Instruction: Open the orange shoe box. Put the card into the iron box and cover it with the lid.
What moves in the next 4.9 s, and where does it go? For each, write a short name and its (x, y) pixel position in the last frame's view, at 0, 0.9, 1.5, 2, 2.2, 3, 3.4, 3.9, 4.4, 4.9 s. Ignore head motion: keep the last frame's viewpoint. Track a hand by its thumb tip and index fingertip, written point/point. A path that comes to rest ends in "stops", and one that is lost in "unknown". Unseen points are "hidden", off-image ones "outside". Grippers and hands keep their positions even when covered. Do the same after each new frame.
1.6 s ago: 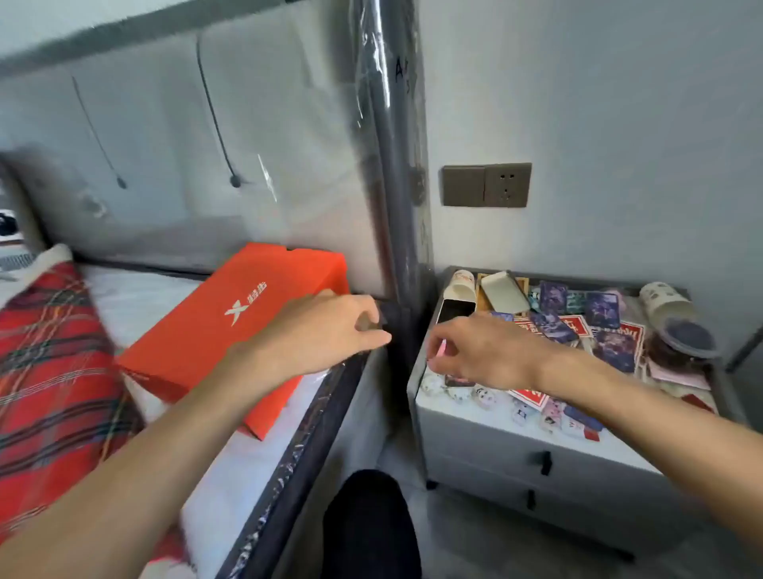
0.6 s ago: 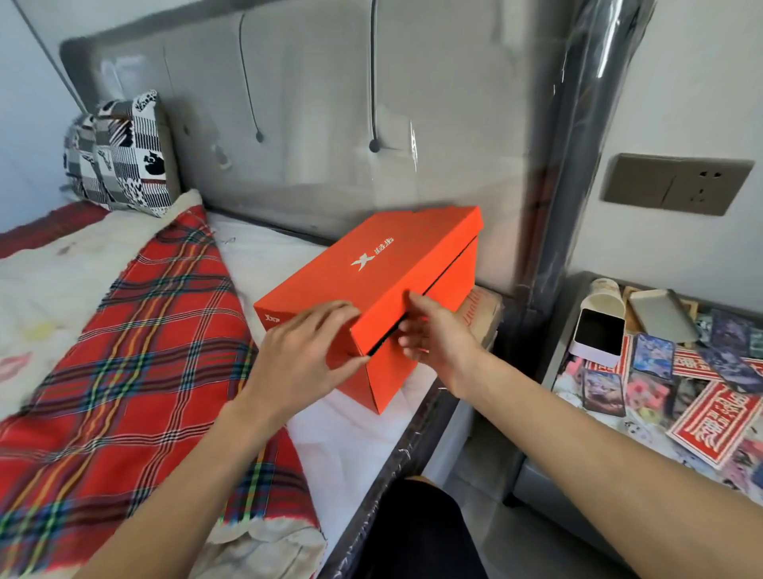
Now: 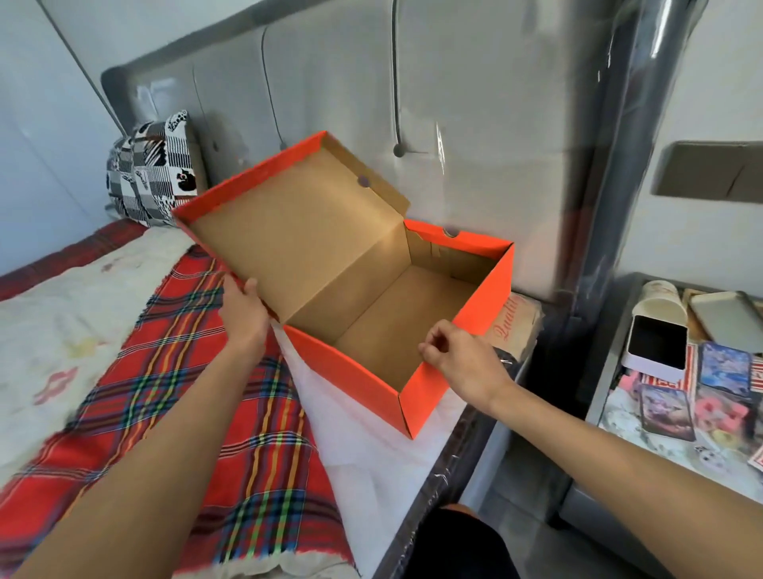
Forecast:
orange shoe box: (381, 310) (583, 284) stops
white tin box base: (657, 346) (657, 344) (657, 342) (724, 321) (720, 319) (751, 324) (753, 324) outside outside outside
left hand: (249, 284)/(244, 276) (579, 292)/(583, 282) (643, 316)/(651, 307) (723, 320)/(693, 309) (712, 327)/(721, 313) (746, 316)/(739, 310) (747, 316)/(743, 309) (761, 321)/(761, 313) outside outside
right hand: (420, 344)/(429, 350) (673, 367)/(664, 359) (655, 368)/(654, 351) (741, 354)/(737, 340) outside outside outside outside outside outside

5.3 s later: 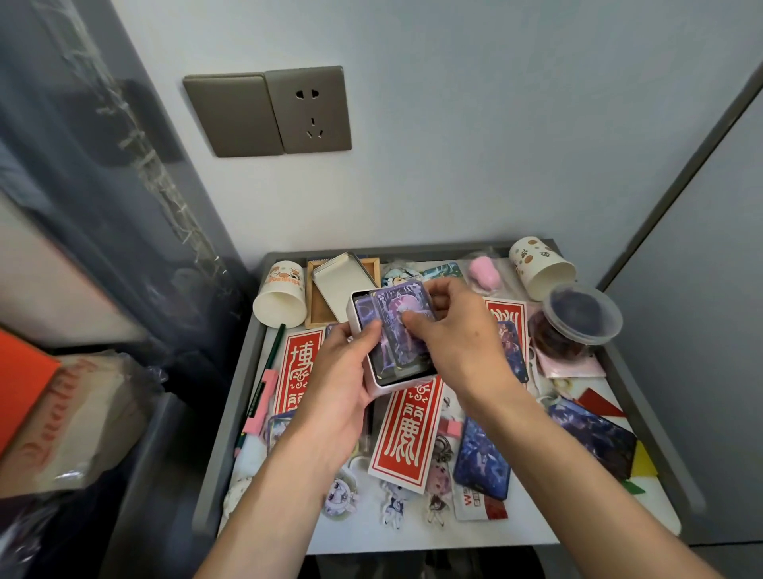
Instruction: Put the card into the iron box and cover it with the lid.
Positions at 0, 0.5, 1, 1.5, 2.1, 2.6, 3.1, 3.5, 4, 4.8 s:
white tin box base: (392, 339) (385, 341) (376, 333) (344, 325) (281, 322) (291, 325) (338, 342) (323, 342) (224, 330) (199, 337)
purple character card: (403, 326) (385, 333) (375, 329) (342, 321) (281, 318) (290, 321) hidden hidden hidden hidden
purple and orange character card: (511, 350) (511, 350) (488, 342) (492, 320) (409, 323) (407, 321) (354, 323) (324, 332) (225, 325) (200, 330)
navy character card: (419, 333) (419, 333) (419, 333) (419, 333) (419, 333) (414, 351) (316, 340) hidden hidden hidden
light blue character card: (329, 365) (329, 365) (329, 365) (329, 365) (329, 365) (329, 365) (334, 362) (337, 360) (340, 358) (294, 440)
left hand: (383, 324)/(388, 320) (381, 325)/(384, 319) (365, 319)/(369, 318) (335, 311)/(341, 305) (269, 309)/(288, 305) (278, 311)/(294, 310) (317, 321)/(330, 319) (309, 321)/(321, 319) (210, 315)/(228, 314) (184, 324)/(199, 319)
right hand: (401, 311)/(416, 287) (383, 318)/(396, 282) (477, 360)/(510, 326) (503, 335)/(509, 289) (398, 334)/(438, 313) (403, 337)/(436, 303) (351, 313)/(348, 308) (322, 318)/(334, 316) (327, 362)/(373, 324) (286, 453)/(293, 385)

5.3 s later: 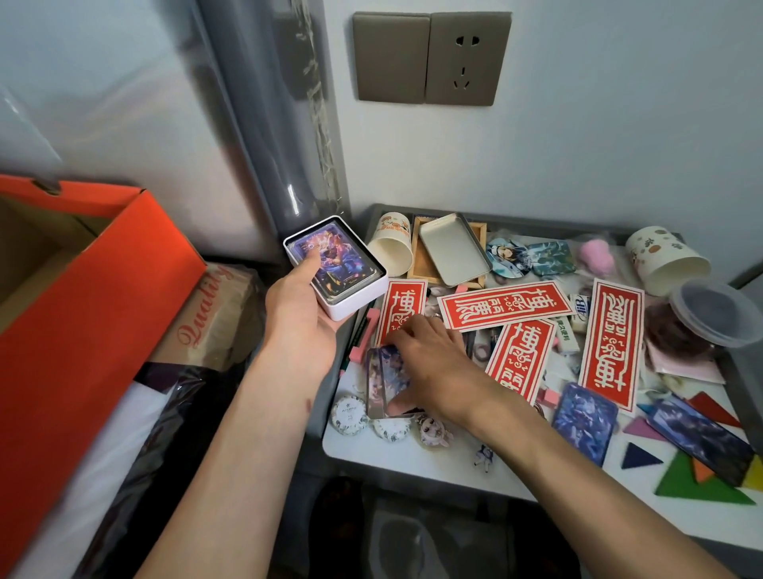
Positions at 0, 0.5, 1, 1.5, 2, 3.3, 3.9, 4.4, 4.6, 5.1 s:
white tin box base: (336, 265) (336, 266) (422, 293) (477, 318) (476, 311) (532, 334) (525, 330) (516, 325) (516, 327) (513, 321)
purple and orange character card: (335, 259) (335, 259) (416, 281) hidden hidden hidden hidden hidden hidden hidden
light blue character card: (395, 372) (397, 363) (475, 292) (481, 310) (478, 302) (528, 325) (522, 320) (513, 315) (513, 317) (509, 311)
dark pink character card: (377, 384) (380, 376) (449, 298) hidden hidden hidden hidden hidden hidden hidden
dark blue character card: (701, 439) (701, 439) (701, 439) (701, 439) (701, 439) (684, 421) (607, 428) (583, 417) (584, 418) (651, 384)
blue character card: (584, 423) (584, 423) (584, 423) (584, 423) (584, 423) (584, 423) (584, 423) (573, 450) (573, 451) (637, 433)
left hand: (327, 253)/(339, 252) (327, 252)/(338, 252) (417, 273)/(421, 275) (475, 290)/(475, 292) (464, 279)/(470, 284) (534, 314)/(531, 317) (528, 311)/(525, 316) (518, 306)/(513, 311) (518, 306)/(515, 312) (516, 302)/(513, 304)
right hand: (382, 410)/(385, 343) (383, 386)/(387, 326) (485, 276)/(481, 265) (478, 295)/(481, 270) (472, 278)/(480, 255) (676, 445)/(705, 411) (598, 430)/(610, 385) (582, 427)/(612, 401) (582, 426)/(609, 400) (640, 377)/(653, 365)

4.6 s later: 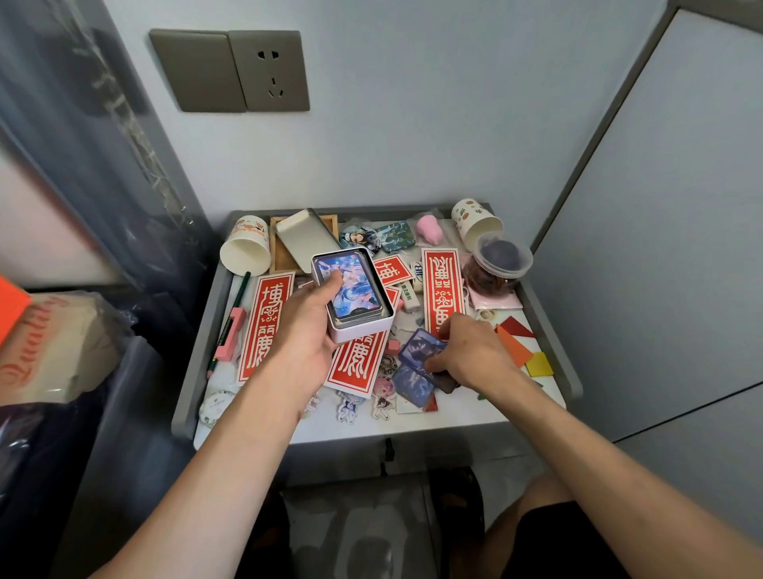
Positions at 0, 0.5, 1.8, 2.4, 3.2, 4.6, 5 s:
white tin box base: (352, 293) (348, 288) (316, 286) (303, 289) (306, 289) (222, 284) (221, 280)
dark blue character card: (426, 357) (451, 310) (304, 258) (287, 259) (280, 268) (195, 266) (185, 260)
blue character card: (412, 382) (429, 348) hidden hidden hidden hidden hidden
left hand: (346, 274)/(351, 281) (344, 271)/(349, 275) (312, 265)/(321, 259) (297, 265)/(311, 269) (292, 267)/(304, 271) (206, 263)/(226, 271) (204, 260)/(224, 269)
right hand: (424, 363)/(442, 338) (441, 309)/(446, 298) (329, 272)/(332, 232) (302, 288)/(312, 249) (294, 302)/(295, 246) (289, 251)/(317, 221) (282, 255)/(314, 214)

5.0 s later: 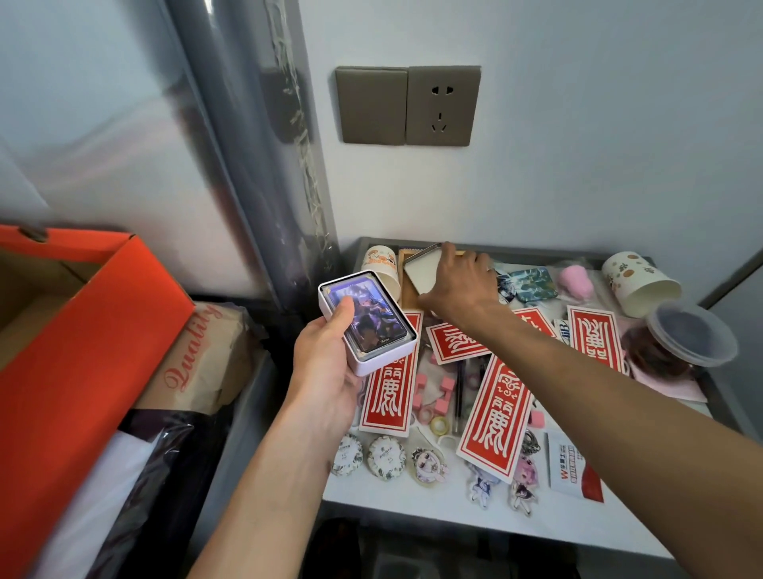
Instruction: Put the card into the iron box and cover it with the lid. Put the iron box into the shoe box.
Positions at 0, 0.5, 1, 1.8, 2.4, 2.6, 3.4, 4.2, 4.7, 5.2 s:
white tin box base: (367, 320) (379, 319) (437, 339) (458, 349) (469, 355) (469, 356) (461, 346) (454, 335) (435, 365) (176, 384)
tin lid with picture: (427, 269) (464, 234) (526, 291) (494, 333) (478, 343) (479, 344) (468, 336) (458, 325) (439, 354) (172, 355)
dark blue character card: (367, 314) (377, 313) (427, 330) hidden hidden hidden hidden hidden hidden hidden
left hand: (356, 299)/(369, 308) (371, 297)/(382, 306) (422, 315)/(426, 319) (442, 309)/(468, 313) (445, 308)/(478, 318) (456, 314)/(479, 319) (449, 313)/(460, 317) (427, 312)/(441, 309) (401, 292)/(396, 336) (143, 292)/(188, 352)
right hand: (412, 292)/(449, 252) (440, 242)/(459, 237) (515, 303)/(477, 285) (452, 327)/(478, 317) (446, 333)/(487, 302) (447, 335)/(486, 309) (438, 375)/(467, 338) (471, 323)/(468, 320) (457, 339)/(443, 346) (260, 319)/(268, 343)

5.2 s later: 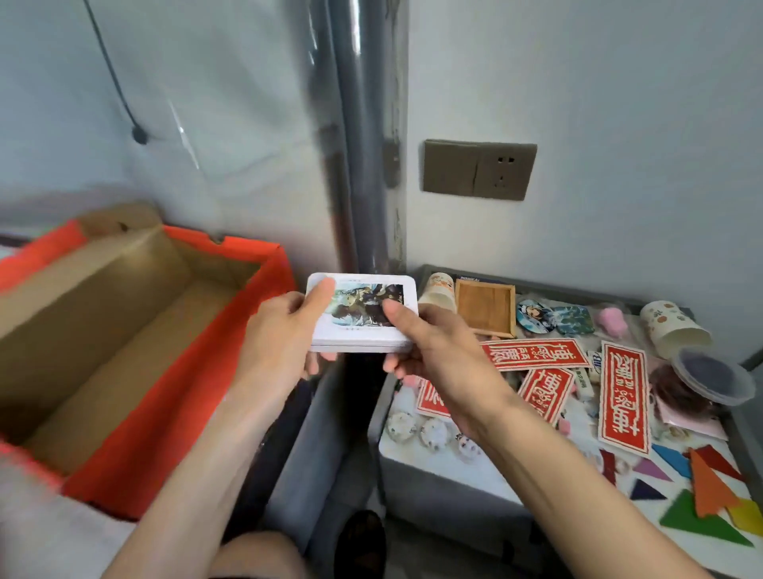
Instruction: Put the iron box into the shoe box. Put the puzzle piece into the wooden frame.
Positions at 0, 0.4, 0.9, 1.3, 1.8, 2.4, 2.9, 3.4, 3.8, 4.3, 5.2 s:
white tin box base: (361, 322) (40, 311) (68, 402) (49, 410) (26, 424) hidden hidden hidden hidden hidden hidden
tin lid with picture: (361, 308) (32, 294) (55, 394) (34, 403) (14, 413) hidden hidden hidden hidden hidden hidden
square wooden frame: (485, 308) (485, 308) (485, 308) (485, 308) (485, 309) (485, 310) (520, 283) (603, 393) (610, 396) (603, 397) (609, 403)
orange triangle puzzle piece: (709, 487) (709, 487) (709, 487) (709, 487) (709, 487) (709, 487) (709, 487) (709, 487) (702, 479) (713, 484) (696, 518)
left hand: (327, 279)/(331, 322) outside outside outside (308, 309)/(311, 320) (457, 322)/(459, 324) (495, 317)/(489, 324) (581, 380)/(588, 374) (590, 381)/(599, 376) (579, 379)/(591, 378) (605, 412)/(601, 385)
right hand: (388, 303)/(381, 322) (118, 272)/(118, 288) (96, 377)/(124, 380) (81, 382)/(106, 384) (398, 295)/(388, 288) (514, 310)/(524, 295) (560, 294)/(561, 281) (705, 529)/(716, 493) (680, 478)/(714, 467) (694, 487)/(703, 460) (672, 527)/(681, 482)

